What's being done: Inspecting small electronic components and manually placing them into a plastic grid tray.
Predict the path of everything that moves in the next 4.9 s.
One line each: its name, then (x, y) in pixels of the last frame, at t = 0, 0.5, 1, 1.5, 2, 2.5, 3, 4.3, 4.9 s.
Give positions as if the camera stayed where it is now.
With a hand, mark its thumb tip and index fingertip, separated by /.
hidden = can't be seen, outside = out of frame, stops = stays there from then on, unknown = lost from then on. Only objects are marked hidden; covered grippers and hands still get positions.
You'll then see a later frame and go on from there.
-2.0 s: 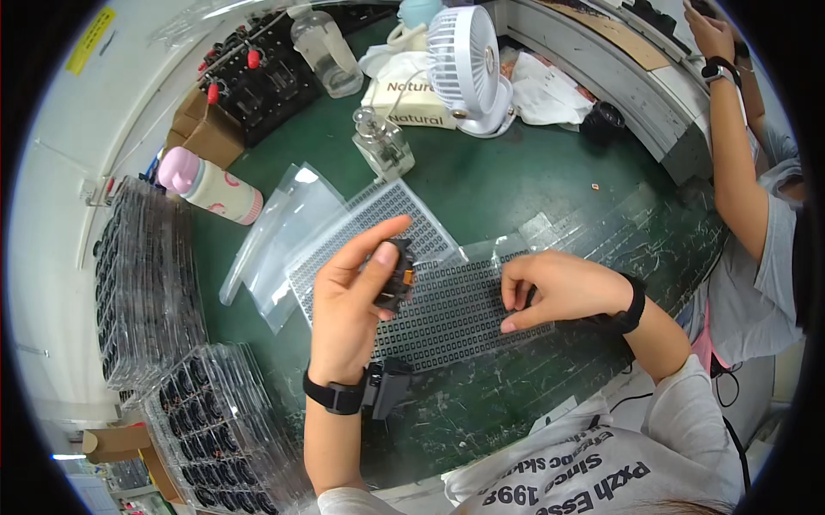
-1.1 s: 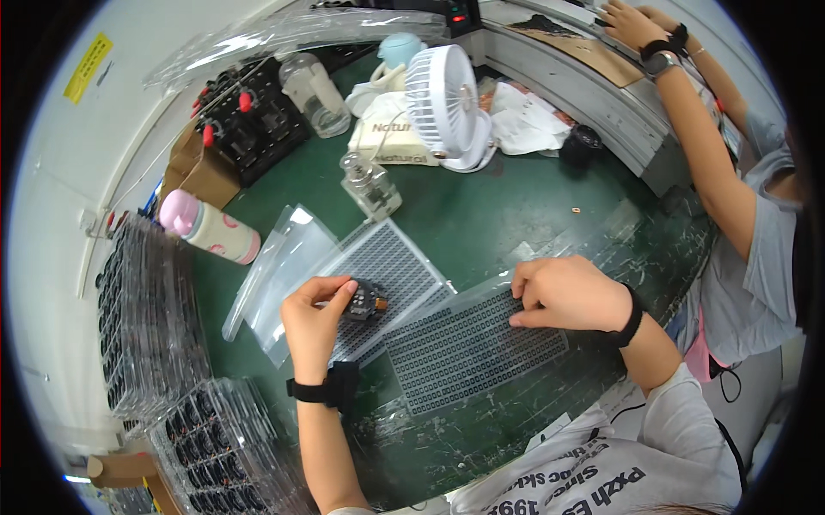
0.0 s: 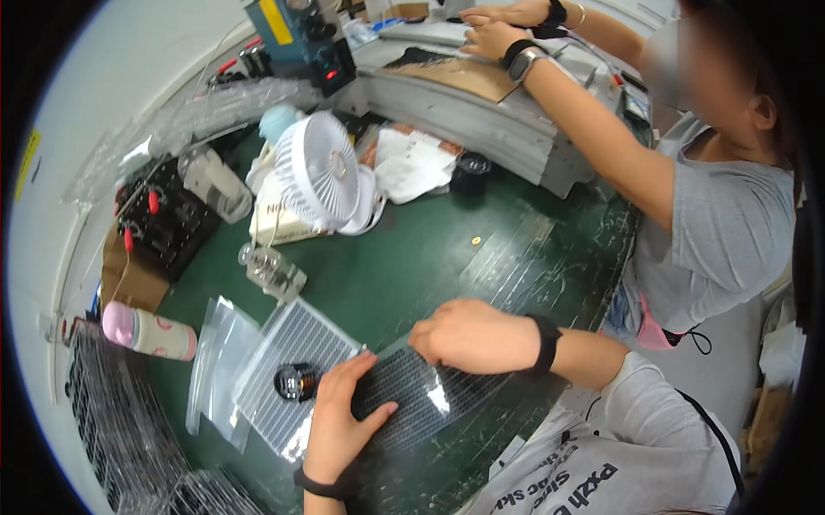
clear sheet of small black stickers: (428, 384) (436, 395) (441, 389) (450, 389) stops
left hand: (392, 409)/(369, 360) (387, 419)/(384, 380) (349, 382)/(353, 377) (387, 388)/(384, 378) (397, 389)/(382, 371) (396, 388)/(386, 370) (397, 387)/(384, 370) (400, 386)/(388, 371) (401, 387)/(391, 373)
right hand: (444, 356)/(431, 350) (415, 383)/(402, 368) (416, 372)/(406, 365) (409, 372)/(395, 361) (405, 375)/(395, 365) (407, 369)/(399, 363) (408, 371)/(403, 365) stops

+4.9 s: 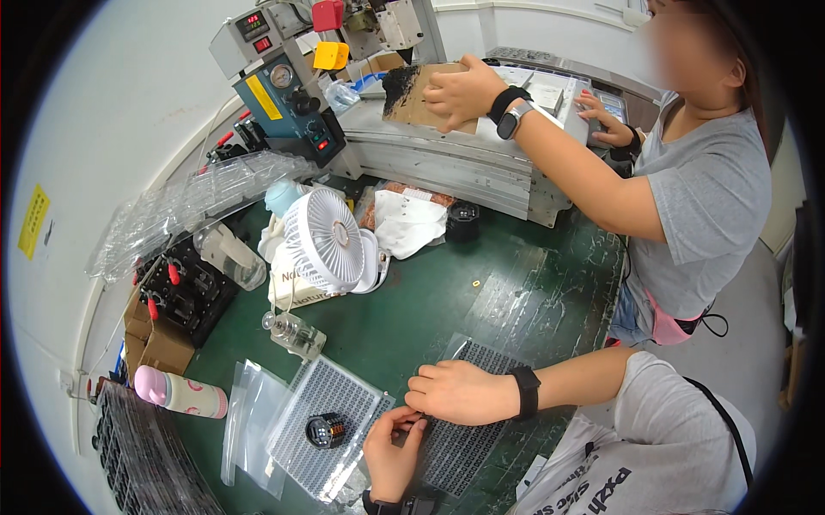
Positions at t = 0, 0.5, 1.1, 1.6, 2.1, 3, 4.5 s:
left hand: (423, 424)/(413, 412) (421, 422)/(410, 411) (423, 423)/(412, 411) (421, 422)/(411, 413) (420, 423)/(410, 414) (418, 423)/(411, 413) outside

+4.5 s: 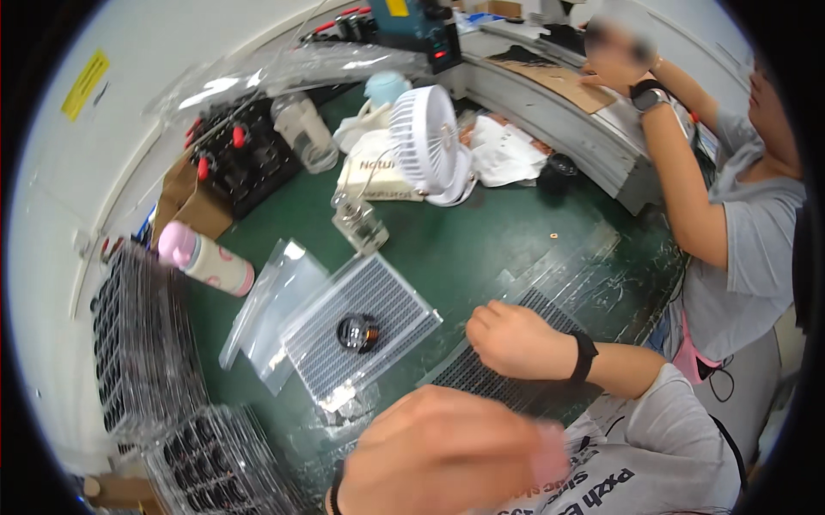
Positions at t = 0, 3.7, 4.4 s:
left hand: (535, 484)/(544, 460) (586, 440)/(606, 405) (593, 301)/(576, 272)
right hand: (486, 345)/(482, 337) (462, 336)/(460, 325) (467, 331)/(473, 328)

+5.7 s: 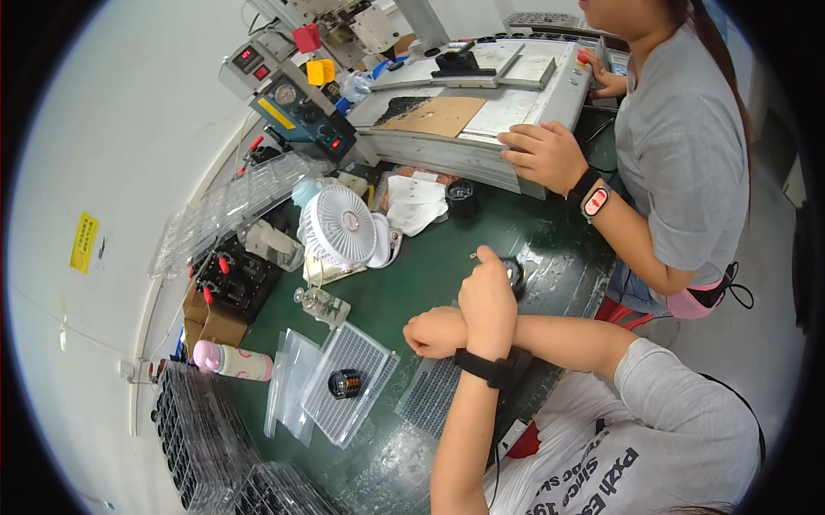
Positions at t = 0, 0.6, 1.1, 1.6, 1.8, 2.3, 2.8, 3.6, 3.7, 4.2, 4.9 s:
black watch case with orange button: (511, 274) (404, 367) (410, 356) (406, 359) (406, 360) (407, 362) (411, 363) (413, 363) (413, 363) (412, 363) (402, 369)
left hand: (497, 275)/(491, 272) (396, 358)/(412, 350) (397, 352)/(402, 338) (394, 355)/(403, 339) (392, 356)/(404, 340) (393, 356)/(406, 342) (397, 356)/(406, 344) (400, 357)/(410, 345) unknown
right hand: (417, 349)/(425, 342) (407, 330)/(411, 324) (409, 344)/(412, 343) (407, 341)/(409, 347) (406, 340)/(406, 347) (407, 340)/(405, 348) (411, 351)/(412, 353) (413, 353)/(414, 353) (412, 353)/(414, 354) (410, 357)/(414, 353) (411, 369)/(420, 349)

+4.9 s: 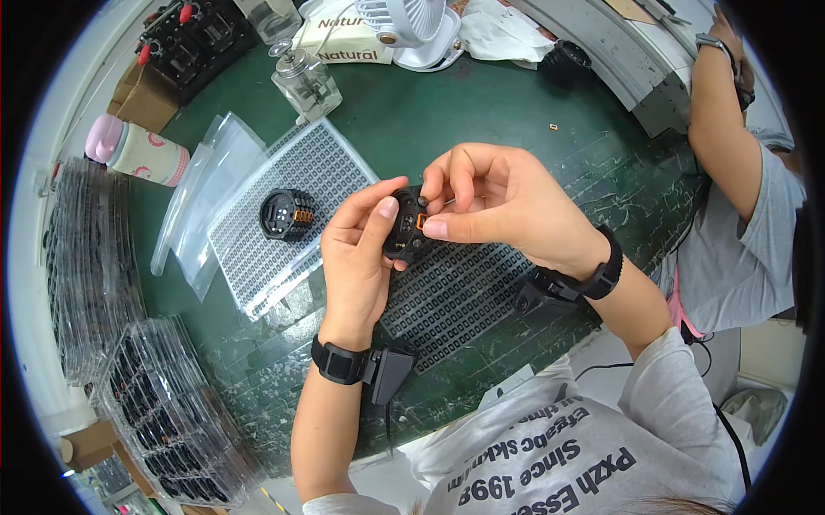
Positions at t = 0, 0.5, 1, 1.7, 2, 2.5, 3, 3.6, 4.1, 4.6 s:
stack of black watch cases: (289, 214) (289, 214) (289, 214) (289, 214) (289, 214) (289, 214) (290, 218) (305, 209) (278, 233) (297, 242)
black watch case with orange button: (407, 225) (410, 226) (409, 234) (380, 211) (344, 216) (288, 210) hidden hidden hidden hidden
left hand: (387, 197)/(399, 180) (388, 198)/(401, 180) (387, 206)/(396, 184) (363, 200)/(368, 164) (307, 178)/(313, 154) (266, 191)/(263, 193) (287, 192)/(256, 173) (322, 217)/(288, 168) (302, 244)/(263, 208) (325, 248)/(295, 230)
right hand: (435, 233)/(469, 206) (432, 227)/(462, 207) (430, 233)/(469, 214) (430, 276)/(440, 261) (430, 265)/(437, 255) (428, 266)/(435, 255) (428, 265)/(433, 253) (433, 264)/(433, 246) (402, 269)/(406, 255) (423, 266)/(423, 247)

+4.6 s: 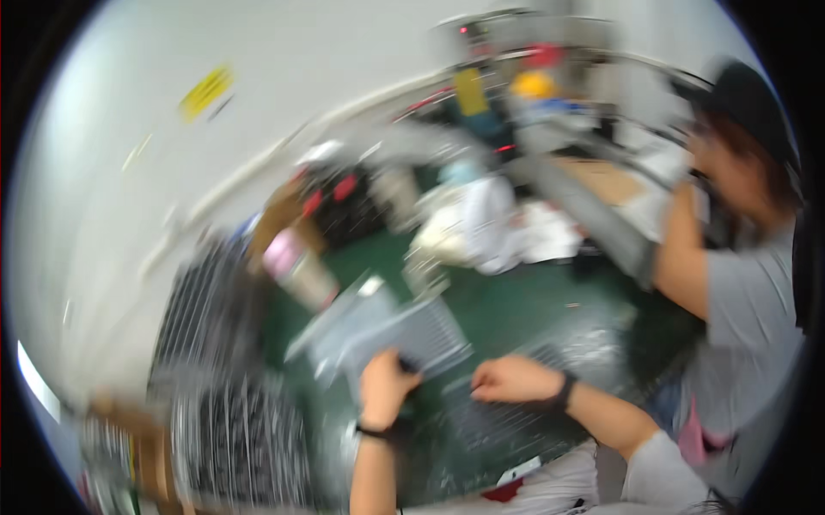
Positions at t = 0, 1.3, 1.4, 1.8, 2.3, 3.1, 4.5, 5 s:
stack of black watch cases: (405, 367) (172, 472) (167, 465) (174, 456) (174, 436) hidden hidden hidden
left hand: (420, 376)/(403, 361) (180, 485)/(171, 462) (179, 479)/(169, 457) (183, 470)/(173, 445) (190, 452)/(179, 426) (195, 453)/(187, 442) (468, 504)/(478, 489) (471, 420)/(465, 372)
right hand: (478, 394)/(482, 386) (479, 462)/(469, 452) (480, 461)/(470, 451) (482, 461)/(472, 449) (489, 461)/(479, 445) (482, 461)/(472, 448) unknown

